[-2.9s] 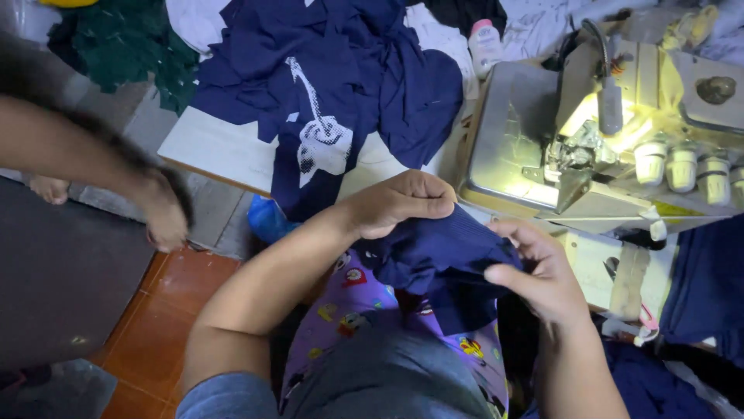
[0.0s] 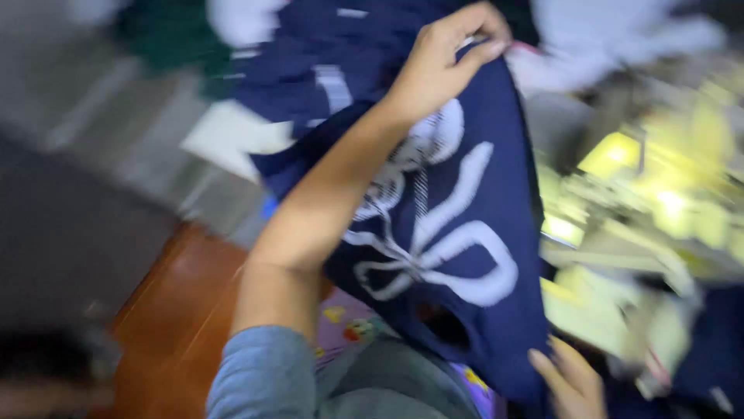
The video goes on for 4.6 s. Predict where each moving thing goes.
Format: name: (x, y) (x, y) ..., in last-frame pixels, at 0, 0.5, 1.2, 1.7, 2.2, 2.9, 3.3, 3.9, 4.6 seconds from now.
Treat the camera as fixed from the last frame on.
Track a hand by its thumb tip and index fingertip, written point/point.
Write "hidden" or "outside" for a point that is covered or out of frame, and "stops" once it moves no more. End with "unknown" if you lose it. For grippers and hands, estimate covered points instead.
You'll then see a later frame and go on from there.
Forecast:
navy T-shirt with white print: (430, 227) (495, 224) (463, 202) (463, 202) (463, 202) (463, 202) (463, 202) (462, 201) (450, 200)
navy sleeve piece: (715, 343) (715, 343) outside (716, 355) (564, 312) (528, 223) (536, 225) (547, 222) (540, 239)
left hand: (503, 44)/(501, 48) (572, 102)/(575, 97) (451, 191)/(455, 188) (609, 333)/(624, 358) (560, 319)/(538, 312) (555, 185)/(557, 168) (565, 188)/(557, 184) (557, 266)/(580, 219) (528, 257)/(573, 217)
right hand: (507, 411)/(500, 403) (549, 357)/(544, 345) (704, 357)/(713, 358) (610, 381)/(606, 374) (535, 344)/(532, 347) (519, 275)/(517, 273) (534, 267)/(553, 264) (543, 301)/(538, 318) (528, 309)/(531, 325)

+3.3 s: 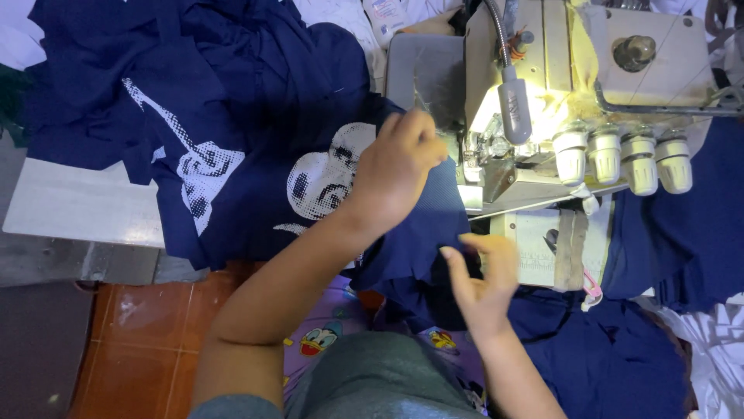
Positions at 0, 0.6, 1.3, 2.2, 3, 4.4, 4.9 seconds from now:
navy T-shirt with white print: (331, 192) (349, 196) (340, 195) (358, 183) (366, 182) (320, 190) (316, 182)
navy sleeve piece: (424, 215) (437, 204) (439, 220) (431, 232) (444, 195) (421, 193) (423, 191)
left hand: (442, 154)/(432, 154) (465, 246)/(468, 190) (436, 240)/(461, 189) (393, 249)/(414, 242) (454, 265)/(463, 254) (399, 216)/(407, 187) (400, 212)/(402, 193)
right hand: (445, 247)/(463, 238) (465, 283)/(468, 301) (458, 286)/(467, 299) (423, 317)/(428, 283) (463, 267)/(450, 269) (448, 268)/(457, 244) (446, 274)/(437, 270)

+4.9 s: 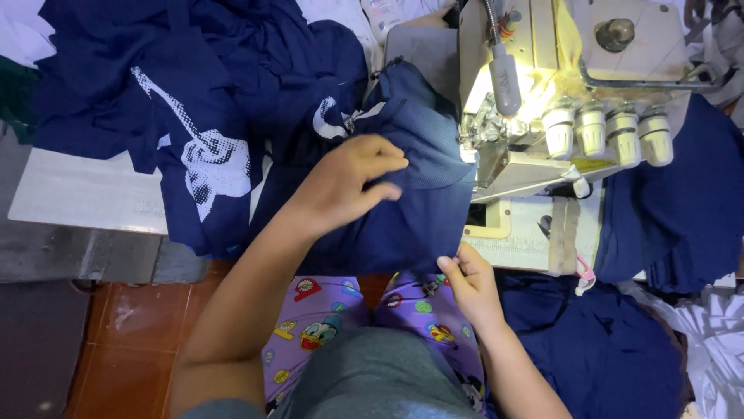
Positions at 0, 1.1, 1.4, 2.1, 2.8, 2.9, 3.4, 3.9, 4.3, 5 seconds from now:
navy T-shirt with white print: (320, 169) (337, 191) (341, 202) (348, 205) (352, 212) (343, 207) (319, 182) (327, 153) (331, 187) (321, 214)
navy sleeve piece: (424, 169) (427, 166) (428, 169) (431, 177) (428, 178) (426, 173) (424, 140) (411, 85) hidden hidden
left hand: (402, 191)/(404, 172) (437, 253)/(441, 251) (437, 271)/(453, 274) (434, 300)/(452, 298) (345, 220)/(332, 214) (292, 199)/(297, 187) (446, 223)/(456, 210) (430, 178)/(451, 148) (444, 271)/(446, 237) (348, 290)/(344, 273)
right hand: (446, 257)/(438, 253) (442, 272)/(441, 277) (447, 270)/(443, 275) (444, 296)/(438, 296) (449, 296)/(436, 290) (447, 292)/(433, 285) (452, 248)/(448, 246) (467, 185)/(476, 172) (444, 230)/(427, 213) (452, 255)/(434, 239)

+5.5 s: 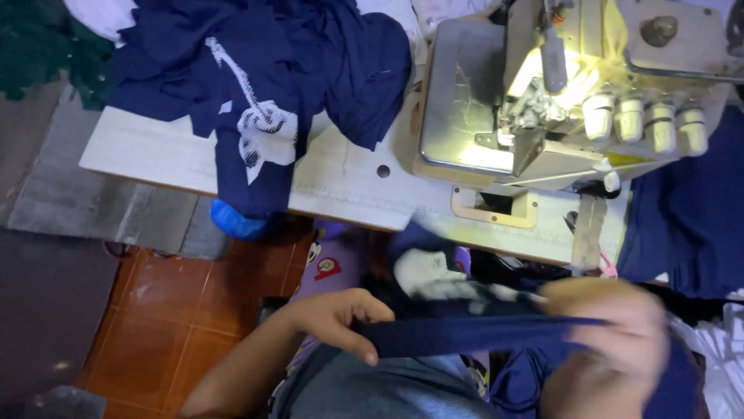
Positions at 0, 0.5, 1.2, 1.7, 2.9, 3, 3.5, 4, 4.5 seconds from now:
navy T-shirt with white print: (465, 308) (464, 222) (464, 163) (378, 148) stops
navy sleeve piece: (692, 215) (692, 215) (692, 215) (726, 197) (485, 201) (470, 176) (469, 169) (464, 166) (466, 172)
left hand: (372, 366)/(386, 355) (283, 65)/(268, 41) (466, 55)/(482, 62) (436, 117)/(450, 111) (496, 167)/(494, 142) (496, 121)/(502, 91) (483, 119)/(484, 92) (469, 106)/(465, 86) (485, 163)/(477, 119)
right hand: (559, 346)/(561, 332) (603, 367)/(607, 340) (509, 305)/(513, 308) (643, 223)/(648, 230) (486, 239)/(487, 248) (477, 210)/(473, 211) (470, 217)/(466, 215) (470, 216)/(467, 212) (480, 206)/(497, 193)

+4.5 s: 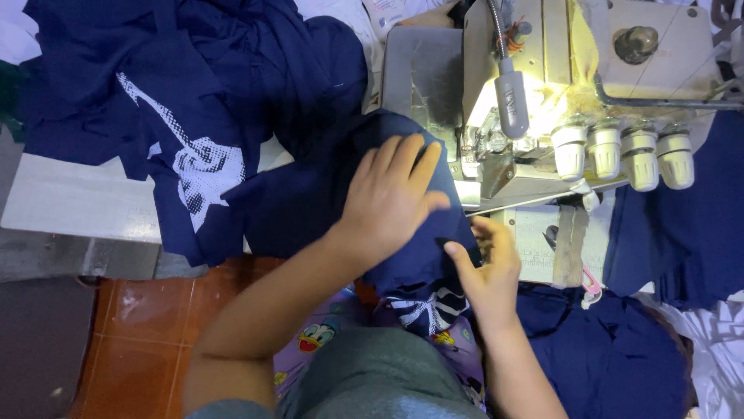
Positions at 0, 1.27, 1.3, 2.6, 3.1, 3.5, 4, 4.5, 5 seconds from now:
navy T-shirt with white print: (314, 204) (326, 196) (325, 197) (319, 207) (336, 201) (335, 196) (343, 206) (321, 194) (308, 203)
navy sleeve piece: (424, 215) (436, 220) (435, 221) (430, 225) (431, 204) (435, 189) (432, 193) (418, 195) (421, 190)
left hand: (445, 201)/(431, 157) (450, 218)/(443, 176) (450, 216)/(442, 174) (411, 193)/(411, 191) (439, 276)/(439, 278) (450, 238)/(455, 234) (313, 223)/(297, 201) (368, 228)/(371, 206) (398, 210)/(404, 211)
right hand: (446, 245)/(464, 229) (466, 274)/(463, 283) (466, 275)/(463, 282) (437, 290)/(430, 276) (443, 294)/(436, 286) (457, 259)/(451, 258) (450, 311)/(448, 313) (420, 305)/(423, 304) (432, 269)/(427, 268)

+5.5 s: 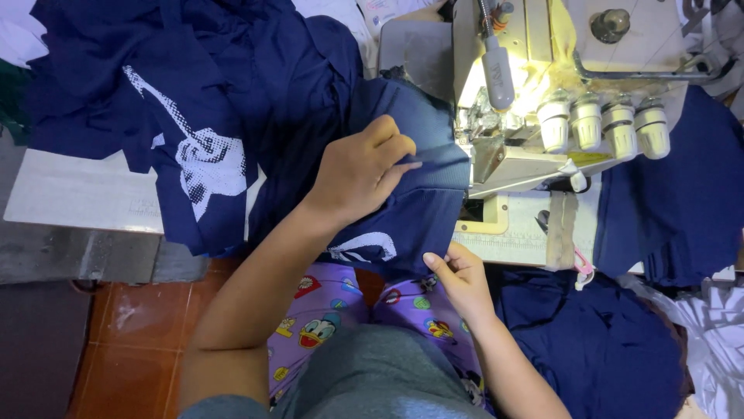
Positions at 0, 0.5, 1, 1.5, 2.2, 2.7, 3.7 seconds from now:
navy T-shirt with white print: (314, 175) (320, 160) (320, 166) (327, 165) (321, 170) (327, 181) (331, 182)
navy sleeve piece: (424, 175) (420, 161) (420, 155) (416, 168) (417, 174) stops
left hand: (415, 161)/(410, 155) (428, 230)/(433, 229) (440, 215)/(447, 211) (307, 194)/(308, 192) (407, 270)/(435, 253) (417, 295)/(431, 293) (322, 213)/(330, 199)
right hand: (428, 255)/(424, 252) (434, 265)/(429, 268) (437, 255)/(433, 258) (429, 248)/(425, 249) (432, 282)/(429, 287) (428, 303)/(424, 307) (440, 305)/(429, 294)

